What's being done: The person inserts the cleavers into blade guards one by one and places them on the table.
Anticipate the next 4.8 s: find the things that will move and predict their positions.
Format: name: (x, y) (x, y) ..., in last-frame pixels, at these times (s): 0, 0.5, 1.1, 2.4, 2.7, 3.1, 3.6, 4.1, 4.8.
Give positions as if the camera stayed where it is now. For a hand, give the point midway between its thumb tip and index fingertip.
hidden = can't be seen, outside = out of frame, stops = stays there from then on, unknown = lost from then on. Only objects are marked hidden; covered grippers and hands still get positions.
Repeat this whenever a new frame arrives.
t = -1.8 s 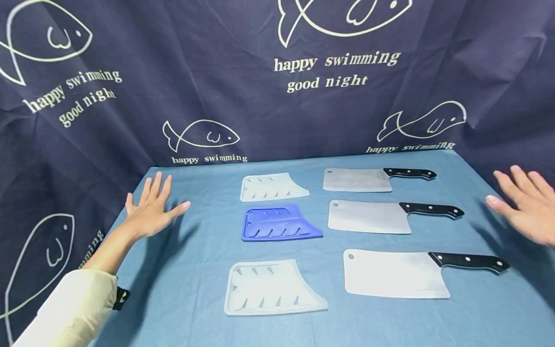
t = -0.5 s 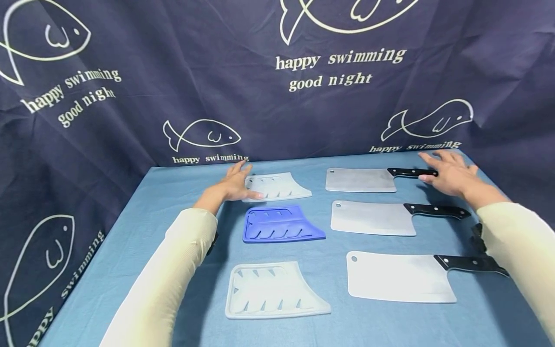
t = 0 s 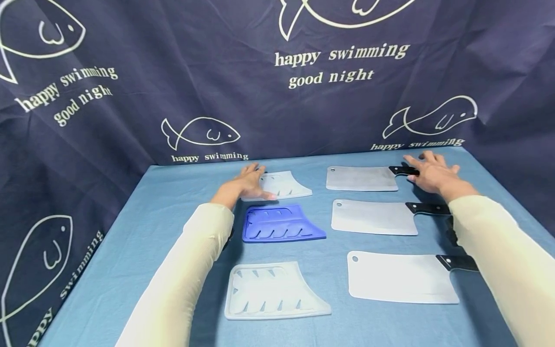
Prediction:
translucent white blade guard: (274, 186) (275, 185) (275, 185) (270, 174) (267, 173) (267, 174) (271, 172) stops
black-handled steel cleaver: (378, 178) (378, 178) (377, 178) (390, 155) (389, 155) (390, 156) (382, 161) stops
right hand: (413, 165) (410, 167) (412, 170) (444, 141) (447, 139) (448, 140) (438, 142) stops

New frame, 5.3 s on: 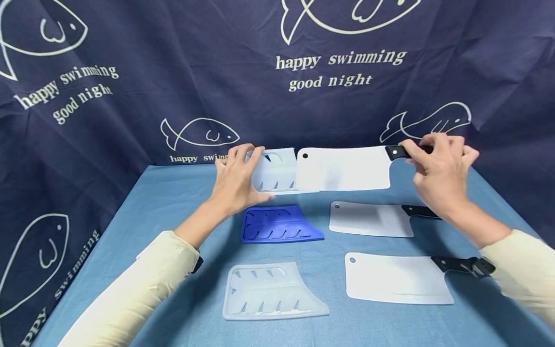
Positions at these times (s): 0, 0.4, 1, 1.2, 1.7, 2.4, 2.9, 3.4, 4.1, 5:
translucent white blade guard: (277, 173) (287, 176) (300, 176) (302, 176) (304, 173) (302, 176) (301, 183) (299, 185) stops
black-handled steel cleaver: (367, 168) (344, 173) (320, 175) (322, 175) (323, 172) (320, 175) (317, 182) stops
left hand: (274, 173) (285, 177) (300, 177) (301, 176) (303, 173) (304, 177) (303, 183) (303, 185) (306, 181) (273, 207)
right hand: (416, 147) (388, 151) (362, 155) (364, 155) (363, 153) (355, 160) (350, 171) (347, 174) (349, 174) (397, 189)

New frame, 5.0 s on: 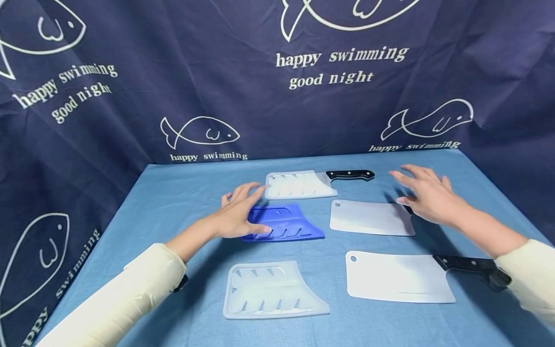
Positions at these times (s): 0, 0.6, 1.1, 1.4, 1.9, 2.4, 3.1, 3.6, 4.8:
blue blade guard: (278, 223) (278, 223) (278, 223) (278, 223) (280, 222) (281, 215) (276, 204) (275, 204) (271, 202)
black-handled steel cleaver: (391, 218) (391, 218) (391, 218) (395, 219) (393, 218) (402, 201) (412, 207) (407, 209) hidden
left hand: (274, 206) (265, 215) (271, 217) (275, 223) (276, 226) (273, 217) (265, 205) (262, 205) (256, 202)
right hand: (399, 187) (425, 202) (428, 205) (428, 209) (432, 211) (445, 192) (451, 182) (452, 182) (467, 184)

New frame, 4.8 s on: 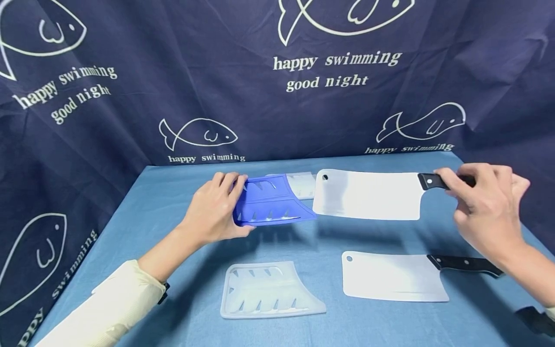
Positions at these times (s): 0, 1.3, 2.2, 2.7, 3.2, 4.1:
blue blade guard: (268, 201) (307, 208) (311, 210) (310, 212) (306, 218) (303, 223)
black-handled steel cleaver: (395, 195) (331, 206) (334, 207) (331, 210) (327, 216) (323, 220)
left hand: (254, 202) (292, 208) (295, 210) (298, 212) (300, 222) (299, 225)
right hand: (457, 183) (381, 192) (380, 194) (374, 197) (367, 205) (357, 211)

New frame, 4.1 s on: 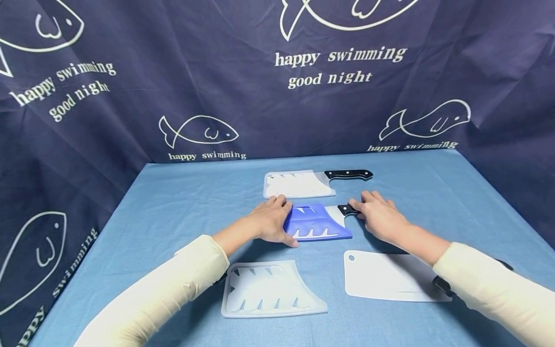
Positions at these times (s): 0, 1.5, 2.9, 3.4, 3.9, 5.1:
translucent white blade guard: (267, 289) (267, 289) (269, 291) (272, 273) (275, 248) (273, 248)
black-handled steel cleaver: (415, 277) (415, 277) (416, 276) (413, 255) (419, 240) (417, 244)
left hand: (301, 224) (275, 254) (273, 295) (269, 272) (269, 250) (268, 249)
right hand: (360, 210) (429, 237) (456, 262) (465, 244) (471, 224) (481, 234)

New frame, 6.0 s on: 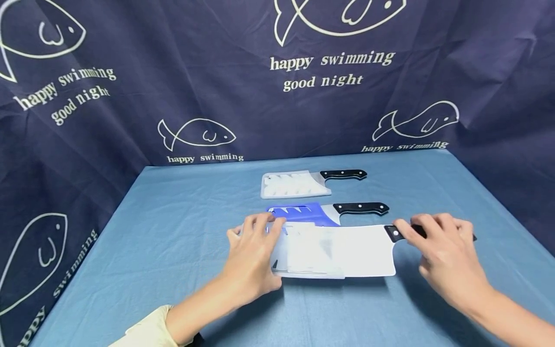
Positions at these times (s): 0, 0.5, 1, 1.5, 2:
translucent white blade guard: (293, 252) (313, 256) (312, 255) (310, 272) (308, 281)
black-handled steel cleaver: (366, 251) (335, 255) (334, 254) (333, 271) (331, 280)
left hand: (287, 250) (303, 256) (301, 254) (305, 274) (306, 285)
right hand: (419, 240) (385, 245) (384, 241) (378, 258) (366, 265)

